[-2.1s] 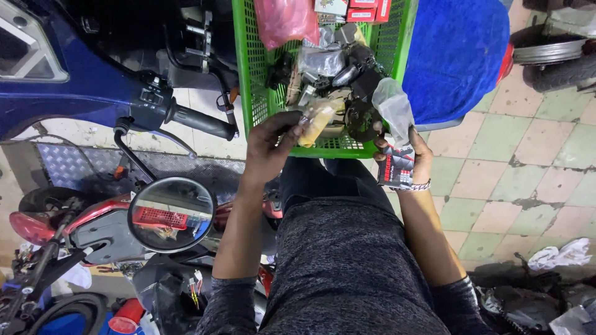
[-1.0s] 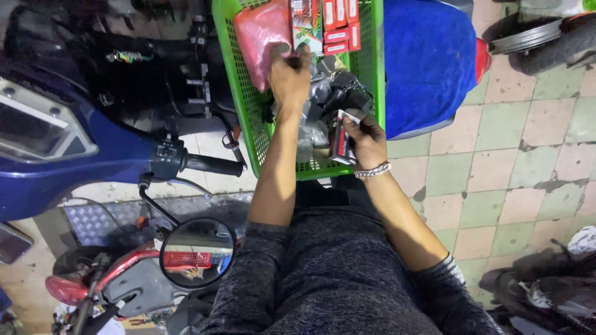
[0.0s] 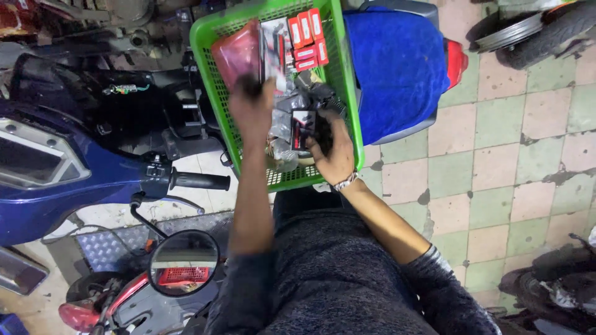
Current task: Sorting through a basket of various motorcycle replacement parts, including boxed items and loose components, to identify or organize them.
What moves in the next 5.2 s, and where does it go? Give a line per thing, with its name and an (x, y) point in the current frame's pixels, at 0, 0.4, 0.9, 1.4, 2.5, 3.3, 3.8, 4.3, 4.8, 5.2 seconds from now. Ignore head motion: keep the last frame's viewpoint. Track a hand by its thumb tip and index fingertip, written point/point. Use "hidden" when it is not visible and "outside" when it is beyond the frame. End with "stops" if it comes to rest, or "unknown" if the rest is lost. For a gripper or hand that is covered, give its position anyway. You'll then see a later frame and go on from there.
black and red brake pad box: (303, 130) (315, 160) (302, 133) (305, 126) hidden (303, 141) stops
white and green printed box: (274, 58) (272, 64) (269, 72) hidden hidden hidden hidden hidden hidden hidden
red, white and grey parts box: hidden hidden hidden hidden (342, 132) (349, 147) (353, 149) (372, 139) (383, 141) (370, 141)
plastic-wrapped grey brake pads: hidden hidden hidden hidden hidden hidden hidden (326, 144) (317, 136) (308, 145)
left hand: (277, 78)/(264, 87) (307, 164)/(304, 143) (265, 89)/(250, 81) (309, 35)/(323, 14) (339, 130)/(334, 109) (335, 161)/(339, 152) (326, 153)/(333, 155) (304, 159)/(298, 138) (307, 142)/(296, 132) (315, 143)/(299, 130)
right hand: (310, 139)/(321, 112) (301, 153)/(311, 133) (316, 138)/(327, 99) (323, 135)/(326, 114) (331, 139)/(340, 110) (342, 151)/(349, 125) (350, 159)/(357, 126) (359, 150)/(378, 118) (368, 153)/(392, 121) (358, 151)/(375, 124)

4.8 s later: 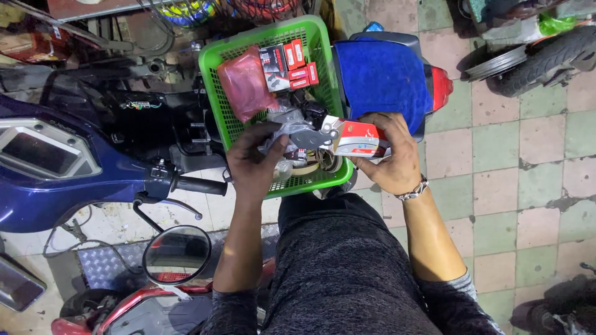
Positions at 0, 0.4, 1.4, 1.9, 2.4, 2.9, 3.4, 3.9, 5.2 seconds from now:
black and red brake pad box: (296, 154) (296, 154) (296, 154) (296, 154) (296, 154) (296, 154) (296, 154) (296, 154) (314, 139)
red, white and grey parts box: (359, 140) (349, 141) (332, 166) (320, 159) (316, 155) (312, 165) (313, 163) (314, 167) hidden
left hand: (291, 138)/(281, 129) (298, 140)/(284, 128) (332, 166)/(322, 156) (309, 161)/(307, 137) (307, 170)/(306, 141) (302, 159)/(304, 148) (309, 159)/(301, 147) (313, 160)/(311, 162) (318, 164)/(307, 147)
right hand: (347, 151)/(366, 121) (339, 151)/(352, 125) (326, 182)/(325, 151) (316, 178)/(315, 141) (316, 171)/(315, 138) (308, 180)/(306, 147) (307, 179)/(306, 145) (305, 182)/(304, 148) (318, 143)/(328, 117)

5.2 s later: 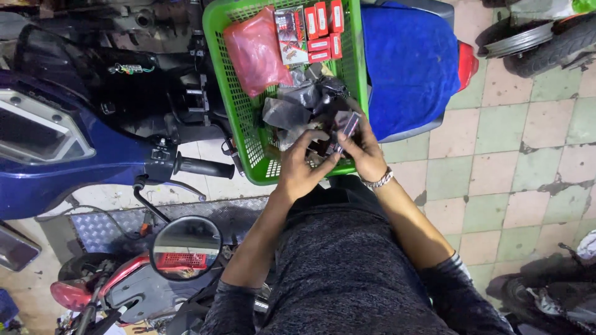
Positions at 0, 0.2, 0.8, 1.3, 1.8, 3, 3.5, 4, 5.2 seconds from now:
black and red brake pad box: (343, 131) (347, 134) (343, 142) (339, 142) (335, 134) (334, 70) (331, 131) (333, 164) (343, 178)
black and white parts box: (292, 36) (292, 36) (292, 36) (292, 36) (292, 36) (268, 62) (284, 53) stops
left hand: (338, 154)/(327, 135) (338, 163)/(336, 139) (349, 169)/(350, 173) (345, 173)/(349, 167) (329, 153)/(328, 147) (269, 76)/(258, 70) (320, 137)/(314, 128) (324, 168)/(320, 149) (338, 191)/(343, 168)
right hand: (339, 130)/(350, 100) (346, 117)/(357, 111) (356, 117)/(341, 114) (355, 114)/(333, 120) (350, 117)/(335, 122) (343, 66)/(335, 62) (318, 165)/(333, 109) (340, 172)/(335, 142) (323, 164)/(336, 142)

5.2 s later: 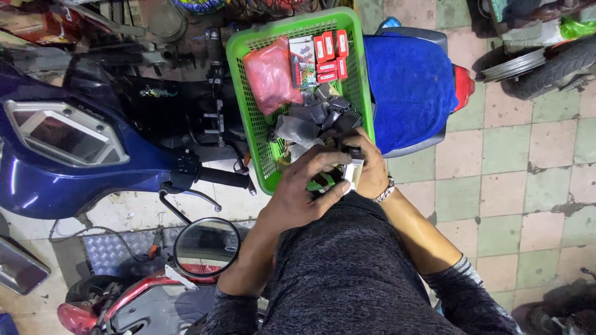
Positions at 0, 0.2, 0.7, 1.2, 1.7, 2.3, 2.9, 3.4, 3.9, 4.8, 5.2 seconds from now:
black and red brake pad box: (352, 172) (342, 165) (343, 181) (346, 161) (342, 166) (298, 77) (295, 55) stops
red and white brake pad box: hidden hidden hidden hidden hidden hidden (352, 78) (346, 149) (342, 156) (343, 160) (351, 167)
left hand: (348, 182)/(352, 159) (342, 173)/(340, 152) (346, 183)/(345, 162) (342, 158)/(344, 137) (342, 165)/(342, 150) (300, 99)/(289, 93) (267, 128)/(265, 126) (333, 157)/(332, 152) (336, 160)/(331, 159) (326, 177)/(337, 153) (341, 176)/(347, 153)
right hand: (333, 168)/(344, 148) (328, 169)/(344, 143) (325, 186)/(332, 165) (335, 164)/(344, 145) (338, 166)/(339, 151) (347, 112)/(355, 76) (348, 94)/(363, 65) (345, 141)/(349, 117) (333, 170)/(331, 137) (337, 173)/(333, 144) (353, 181)/(349, 147)

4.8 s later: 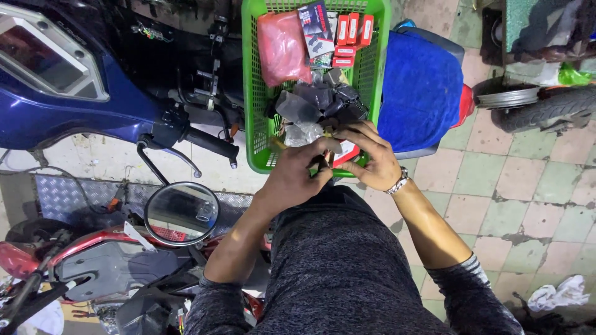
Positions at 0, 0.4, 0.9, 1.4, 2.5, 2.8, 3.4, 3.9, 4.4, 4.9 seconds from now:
red and white brake pad box: (345, 152) (355, 161) (349, 164) (351, 156) (392, 140) (410, 126) (389, 153) (372, 164) (372, 164) (365, 151)
plastic-wrapped grey brake pads: hidden hidden hidden hidden (333, 154) (326, 144) (324, 140) (339, 151) (346, 151) (331, 138)
left hand: (324, 166)/(342, 144) (343, 168)/(357, 146) (330, 160)/(342, 142) (309, 147)/(309, 140) (320, 171)/(323, 133) (306, 164)/(306, 128) (303, 151)/(304, 140) (311, 156)/(317, 148) (322, 162)/(318, 137) (304, 130)/(303, 131)
right hand: (334, 164)/(337, 134) (347, 176)/(351, 141) (351, 178)/(352, 141) (340, 172)/(352, 129) (404, 147)/(393, 118) (425, 136)/(412, 101) (381, 145)/(377, 130) (349, 166)/(357, 133) (360, 161)/(367, 141) (350, 133)/(359, 135)

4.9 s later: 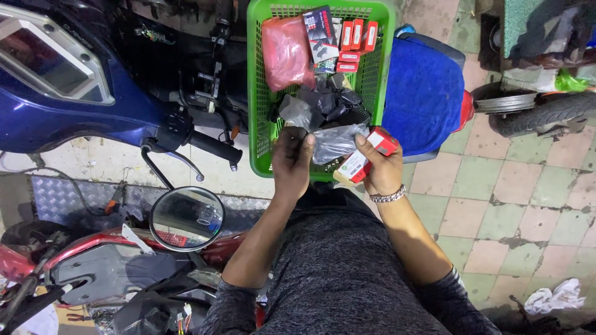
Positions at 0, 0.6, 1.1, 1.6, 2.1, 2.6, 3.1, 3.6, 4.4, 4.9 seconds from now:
clear plastic bag: (295, 112) (295, 112) (295, 112) (295, 112) (295, 112) (295, 112) (295, 112) (295, 112) (329, 176) (378, 179)
yellow part in plastic wrap: (280, 147) (280, 147) (280, 147) (280, 147) (280, 147) (280, 147) (280, 147) (280, 147) (280, 147) (302, 136)
red and white brake pad box: (367, 155) (387, 141) (361, 82) (352, 83) stops
plastic-wrapped grey brake pads: (336, 143) (314, 159) (299, 159) (321, 198) (349, 209) (349, 196) (339, 176) (348, 166) (351, 189) (380, 202)
crumpled clear plastic bag: (305, 138) (305, 138) (305, 138) (305, 138) (304, 141) (306, 139) (302, 147) (332, 179) (340, 209) (383, 215)
left hand: (309, 135)/(308, 137) (318, 159)/(314, 154) (294, 159)/(297, 159) (313, 200)/(310, 195) (294, 145)/(289, 138) (303, 139)/(292, 138) (295, 146)/(290, 152) (318, 155)/(310, 149) (323, 183)/(320, 180) (296, 145)/(292, 133)
right hand: (354, 139)/(364, 140) (391, 115)/(391, 119) (374, 60)/(417, 41) (327, 197)/(329, 188) (345, 197)/(346, 197) (337, 183)/(344, 189) (328, 156)/(334, 162) (330, 163)/(335, 165) (342, 191)/(344, 187) (391, 188)/(377, 182)

